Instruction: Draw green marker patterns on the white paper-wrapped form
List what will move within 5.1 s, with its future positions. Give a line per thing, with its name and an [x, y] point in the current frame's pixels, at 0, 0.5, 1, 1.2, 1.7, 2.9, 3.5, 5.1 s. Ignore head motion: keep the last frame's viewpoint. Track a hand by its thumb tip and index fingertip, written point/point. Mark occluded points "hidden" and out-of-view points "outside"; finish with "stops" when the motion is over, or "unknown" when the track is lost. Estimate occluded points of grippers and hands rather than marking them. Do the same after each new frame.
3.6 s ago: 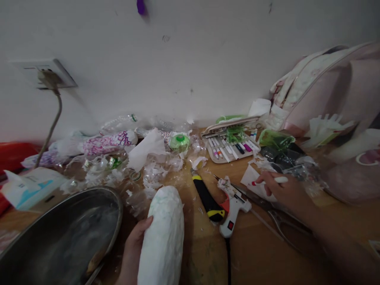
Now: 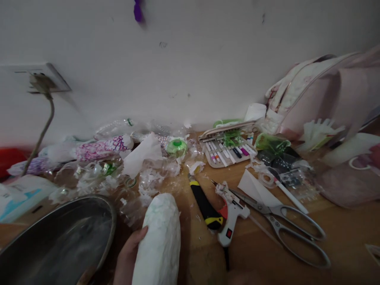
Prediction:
white paper-wrapped form: [159, 240] [159, 243] [160, 247] [159, 254] [161, 255] [161, 245] [161, 242] [160, 245]
white marker with red band: hidden hidden [232, 249] [228, 192] [237, 169] [225, 166] [221, 160] [219, 156]

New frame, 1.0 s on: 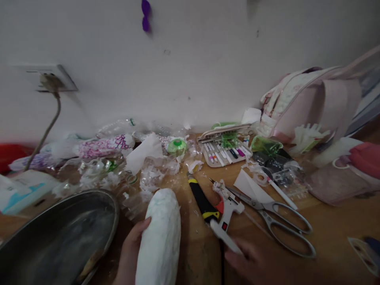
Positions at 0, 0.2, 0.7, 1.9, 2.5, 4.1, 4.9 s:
white marker with red band: [226, 238] [224, 188] [232, 168] [222, 166] [218, 159] [216, 156] [217, 153]
left hand: [154, 218]/[159, 221] [155, 219]/[160, 223] [156, 220]/[166, 218] [155, 217]/[159, 221] [155, 218]/[163, 215] [155, 217]/[163, 216] [156, 219]/[167, 214]
right hand: [222, 255]/[221, 265] [236, 196]/[228, 191] [225, 168]/[225, 164] [223, 176]/[218, 164] [217, 166]/[215, 160] [216, 165]/[214, 158] [220, 159]/[216, 153]

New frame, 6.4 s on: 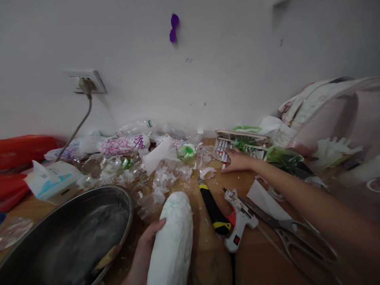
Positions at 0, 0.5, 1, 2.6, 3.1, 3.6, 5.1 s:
white paper-wrapped form: [172, 238] [172, 238] [171, 237] [173, 235] [173, 233] [174, 231] [194, 274]
white marker with red band: [225, 160] [226, 159] [229, 153] hidden hidden hidden hidden

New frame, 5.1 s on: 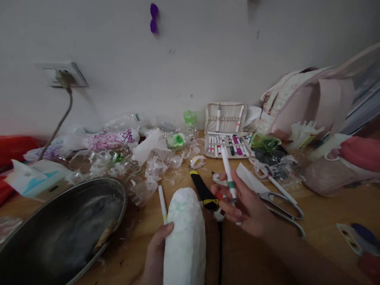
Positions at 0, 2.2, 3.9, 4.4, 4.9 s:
white paper-wrapped form: [185, 237] [190, 240] [198, 236] stops
white marker with green tip: [229, 176] [238, 235] [236, 230] hidden hidden
left hand: [180, 222]/[192, 221] [183, 216]/[205, 222] [185, 220]/[186, 200] [193, 225]/[183, 205] [192, 226]/[183, 208]
right hand: [231, 169]/[223, 181] [215, 240]/[211, 237] [220, 223]/[220, 241] unknown

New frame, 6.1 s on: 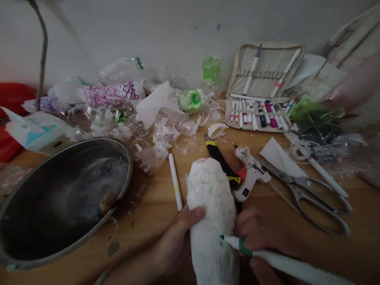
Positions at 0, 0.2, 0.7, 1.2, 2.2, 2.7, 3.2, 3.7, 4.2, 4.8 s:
white marker with green tip: [282, 263] [279, 263] [290, 260] [291, 260] [293, 238] [284, 259] [287, 261] [291, 263] [273, 257] hidden
left hand: [205, 205]/[217, 191] [206, 207]/[210, 188] [209, 203]/[211, 189] [200, 207]/[211, 188] [205, 205]/[210, 188] [210, 214]/[216, 189] [211, 214]/[215, 186] [206, 212]/[215, 190] [209, 211]/[197, 182] [205, 216]/[218, 199]
right hand: [247, 255]/[246, 253] [241, 253]/[240, 255] [248, 246]/[250, 259] [246, 249]/[252, 257] [251, 220]/[247, 225] [250, 253]/[248, 250] unknown

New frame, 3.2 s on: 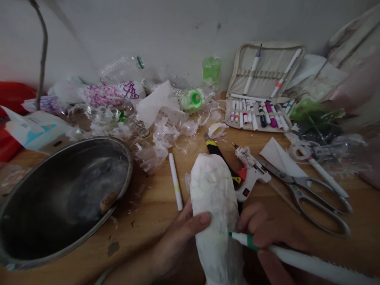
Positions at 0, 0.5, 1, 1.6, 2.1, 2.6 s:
white marker with green tip: [288, 261] [293, 263] [274, 256] hidden hidden [301, 246]
left hand: [211, 213]/[215, 186] [207, 212]/[216, 190] [209, 210]/[197, 181] [206, 216]/[218, 199] [209, 211]/[207, 183] [209, 211]/[203, 180]

